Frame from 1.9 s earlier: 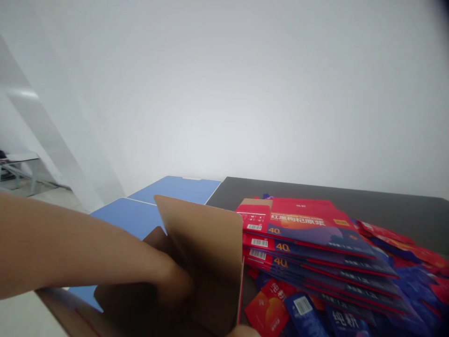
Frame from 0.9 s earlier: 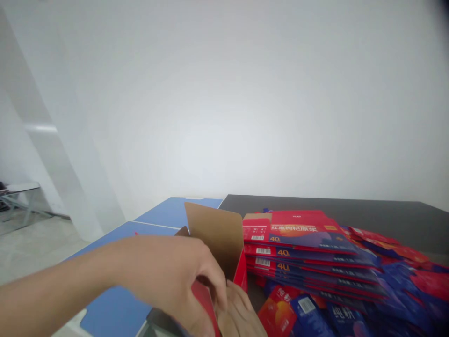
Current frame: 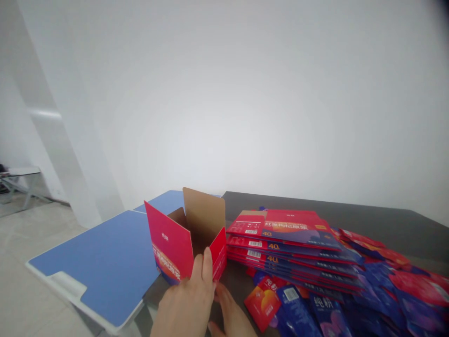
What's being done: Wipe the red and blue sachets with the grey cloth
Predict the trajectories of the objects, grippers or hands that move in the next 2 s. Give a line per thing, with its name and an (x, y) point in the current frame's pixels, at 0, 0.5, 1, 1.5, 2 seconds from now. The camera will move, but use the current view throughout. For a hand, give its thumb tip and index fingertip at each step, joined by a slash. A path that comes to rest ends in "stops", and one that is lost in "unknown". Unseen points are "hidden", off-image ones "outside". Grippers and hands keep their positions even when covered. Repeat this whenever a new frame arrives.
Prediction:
red and blue cardboard box: (189, 243) (180, 234) (170, 219) stops
left hand: (192, 284)/(208, 255) (175, 241)/(182, 238) (178, 216)/(181, 214) (228, 224)/(226, 222) (233, 226)/(232, 222)
right hand: (217, 334)/(209, 283) (268, 278)/(256, 253) (317, 247)/(311, 237) (329, 250)/(315, 250) (325, 242)/(331, 234)

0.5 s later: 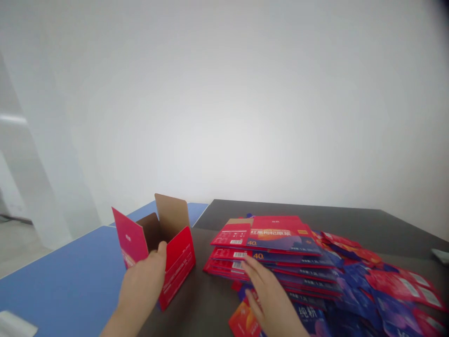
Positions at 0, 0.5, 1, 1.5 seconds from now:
red and blue cardboard box: (158, 251) (148, 234) stops
left hand: (151, 261)/(160, 256) (157, 231)/(161, 228) (213, 235)/(212, 233) (218, 237)/(217, 233)
right hand: (253, 292)/(240, 265) (300, 253)/(294, 243) (310, 255)/(298, 256) (307, 247)/(312, 239)

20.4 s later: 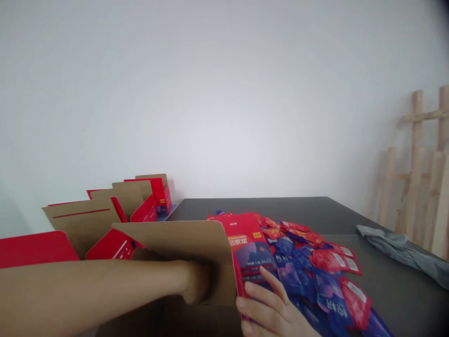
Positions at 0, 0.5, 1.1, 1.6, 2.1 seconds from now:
red and blue cardboard box: (182, 286) (185, 290) (183, 290) (186, 255) (189, 224)
right hand: outside outside outside (223, 306)/(227, 246) (243, 229)/(247, 207)

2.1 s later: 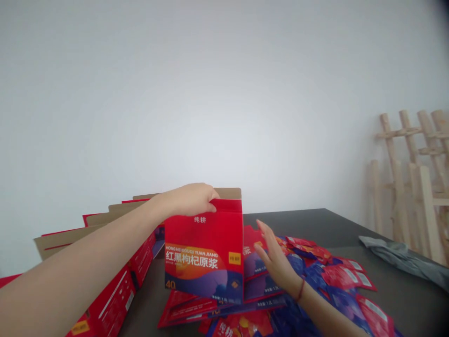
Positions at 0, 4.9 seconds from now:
red and blue cardboard box: (204, 248) (190, 209)
left hand: (210, 212)/(213, 219) (251, 242)/(253, 248)

